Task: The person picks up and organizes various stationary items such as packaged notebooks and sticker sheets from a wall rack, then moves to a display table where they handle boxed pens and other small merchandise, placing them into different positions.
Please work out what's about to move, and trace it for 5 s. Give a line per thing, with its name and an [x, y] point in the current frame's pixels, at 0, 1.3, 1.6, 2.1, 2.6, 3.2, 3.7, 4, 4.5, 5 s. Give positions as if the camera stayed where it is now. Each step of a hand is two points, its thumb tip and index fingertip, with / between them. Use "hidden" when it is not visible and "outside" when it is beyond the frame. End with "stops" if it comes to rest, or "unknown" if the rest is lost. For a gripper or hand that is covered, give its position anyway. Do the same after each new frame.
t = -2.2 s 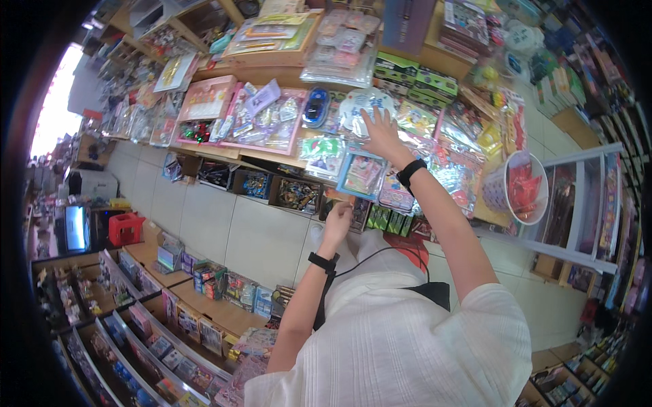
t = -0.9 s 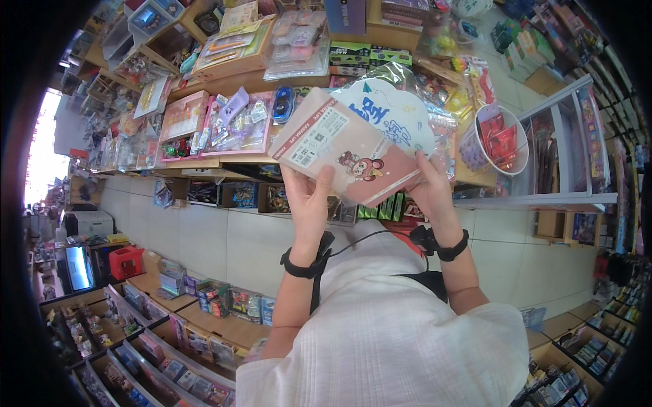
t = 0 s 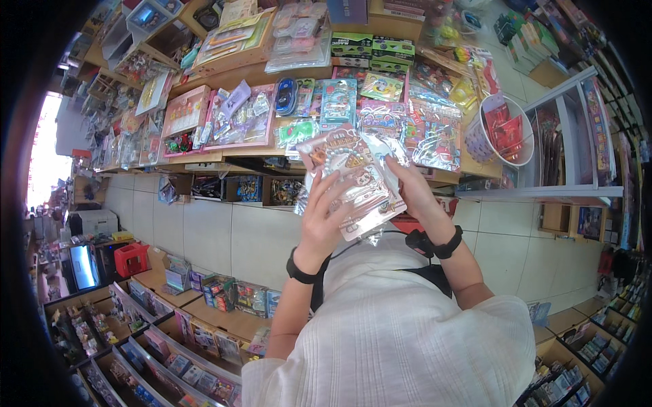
white scalloped fan with blue characters in plastic wrap: [379, 168] [437, 161] [429, 154] [421, 150] [427, 132] [316, 155] [309, 170] [321, 161] [386, 129] [392, 125]
pink cartoon notebook in plastic wrap: [351, 181] [343, 87] [344, 87] [350, 87] [353, 81] [351, 87] stops
small green and yellow cartoon booklet pack: [382, 88] [382, 88] [382, 88] [382, 88] [382, 88] [388, 88] [391, 91] [413, 81] [448, 136] [452, 153]
left hand: [351, 209]/[350, 206] [341, 81]/[333, 83] [348, 91]/[332, 83] [349, 96]/[334, 84] [354, 93]/[338, 83] [310, 161]/[306, 154] [301, 178]/[295, 171] [313, 167]/[308, 162] [382, 129]/[381, 124] [367, 146]/[364, 136]
right hand: [388, 160]/[377, 157] [461, 159]/[459, 155] [455, 150]/[452, 146] [445, 144]/[442, 140] [438, 135]/[438, 129] [390, 85]/[390, 85] [384, 88]/[411, 79] [415, 70]/[416, 70] [463, 128]/[459, 123] [476, 157]/[474, 148]

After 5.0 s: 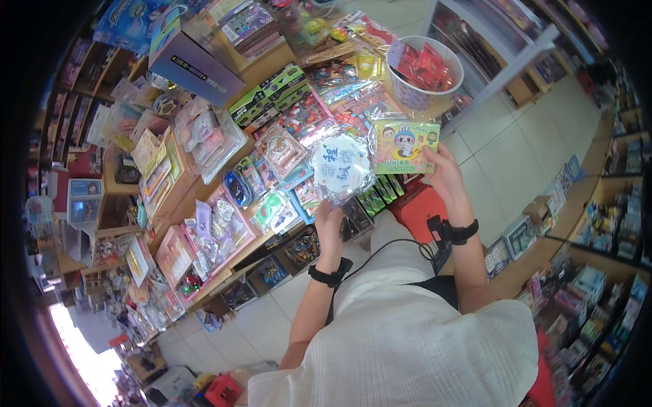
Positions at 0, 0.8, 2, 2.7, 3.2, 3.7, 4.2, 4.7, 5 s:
small green and yellow cartoon booklet pack: [405, 148] [484, 356] outside [560, 400] [557, 406] [557, 406] [557, 406] [557, 406] hidden
left hand: [336, 209]/[327, 200] [497, 375]/[499, 372] outside unknown
right hand: [427, 148]/[419, 140] [499, 390]/[506, 381] outside unknown

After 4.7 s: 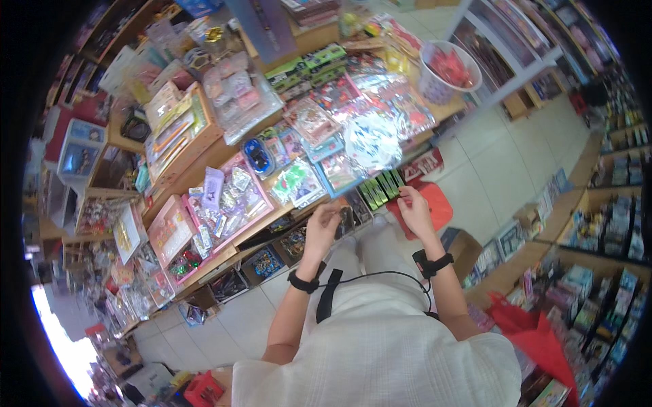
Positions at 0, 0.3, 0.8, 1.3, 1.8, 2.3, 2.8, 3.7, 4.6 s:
white scalloped fan with blue characters in plastic wrap: [371, 141] [371, 141] [373, 140] [385, 135] [388, 99] outside outside outside outside
mauve box of six character pens: hidden outside outside outside outside hidden hidden [300, 6] [371, 117]
left hand: [338, 217]/[338, 209] [355, 205]/[353, 198] [401, 166]/[397, 160] [406, 180]/[390, 172] [414, 125]/[395, 117] [373, 201]/[352, 196] [343, 282]/[327, 280] [353, 239]/[348, 232] [441, 177]/[393, 152]
right hand: [399, 202]/[401, 188] [401, 156]/[415, 142] [401, 136]/[407, 125] [414, 122]/[410, 120] [430, 128]/[416, 118] outside outside [299, 21]/outside [438, 180]/[466, 98]

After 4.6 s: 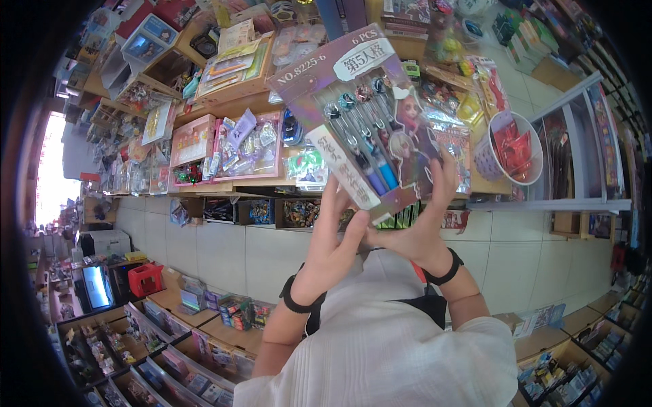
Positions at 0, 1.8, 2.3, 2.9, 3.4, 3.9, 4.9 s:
mauve box of six character pens: [362, 127] [372, 138] [363, 156] [350, 138] [315, 168] [331, 121] outside
left hand: [364, 214]/[337, 166] [363, 234]/[340, 184] [357, 262]/[346, 213] [341, 249]/[344, 224] [319, 246]/[305, 191] [337, 214]/[309, 167] [285, 249]/[285, 231]
right hand: [370, 216]/[436, 154] [364, 243]/[442, 211] [370, 264]/[433, 200] [455, 187]/[378, 167] [355, 249]/[366, 196] [353, 212]/[372, 171] [384, 20]/[410, 5]

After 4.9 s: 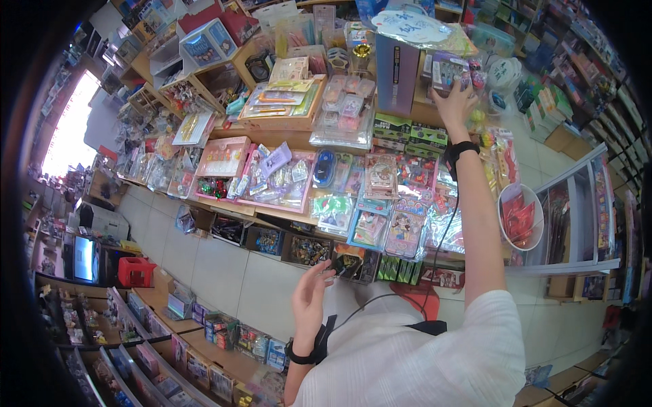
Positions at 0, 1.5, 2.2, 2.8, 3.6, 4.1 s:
left hand: [322, 278]/[324, 262] [300, 269]/[299, 256] [316, 248]/[317, 239] [334, 256]/[338, 250] [333, 277]/[337, 269] [359, 261]/[356, 251]
right hand: [435, 90]/[458, 80] [422, 81]/[439, 66] [421, 129]/[428, 117] [362, 236]/[366, 222] [363, 239]/[373, 216] [379, 231]/[378, 219]

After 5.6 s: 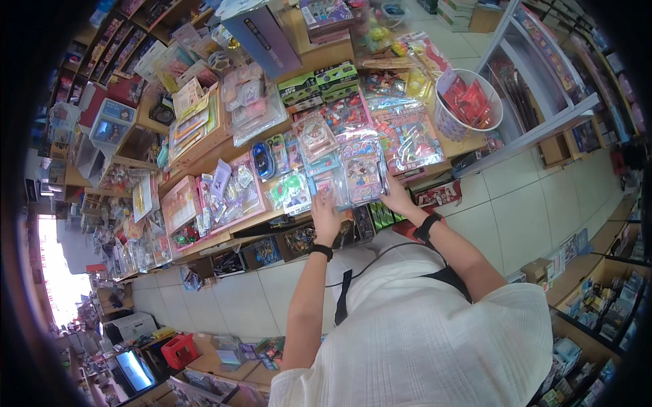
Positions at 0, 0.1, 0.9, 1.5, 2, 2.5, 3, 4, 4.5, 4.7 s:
blue-bordered sticker pack: [329, 190] [330, 189] [341, 204] stops
pink cartoon girl sticker pack: [363, 173] [364, 172] [373, 186] stops
green toy in clear packet: [290, 192] [290, 192] [290, 192] [294, 213] [294, 208] [298, 202] [301, 201] [306, 205] stops
left hand: [335, 208]/[332, 191] [334, 209]/[326, 192] [325, 233]/[317, 226] [305, 227]/[299, 230] [291, 221]/[282, 225] [287, 213]/[284, 212] [286, 202]/[283, 199] [284, 242]/[285, 239] [247, 305]/[242, 297] [222, 318]/[221, 311]
right hand: [380, 195]/[387, 168] [379, 197]/[387, 168] [400, 210]/[400, 192] [413, 210]/[412, 201] [435, 222]/[433, 219] [441, 217]/[439, 218] [438, 217]/[437, 216] [392, 235]/[390, 230] [323, 281]/[322, 274] [288, 292]/[289, 286]

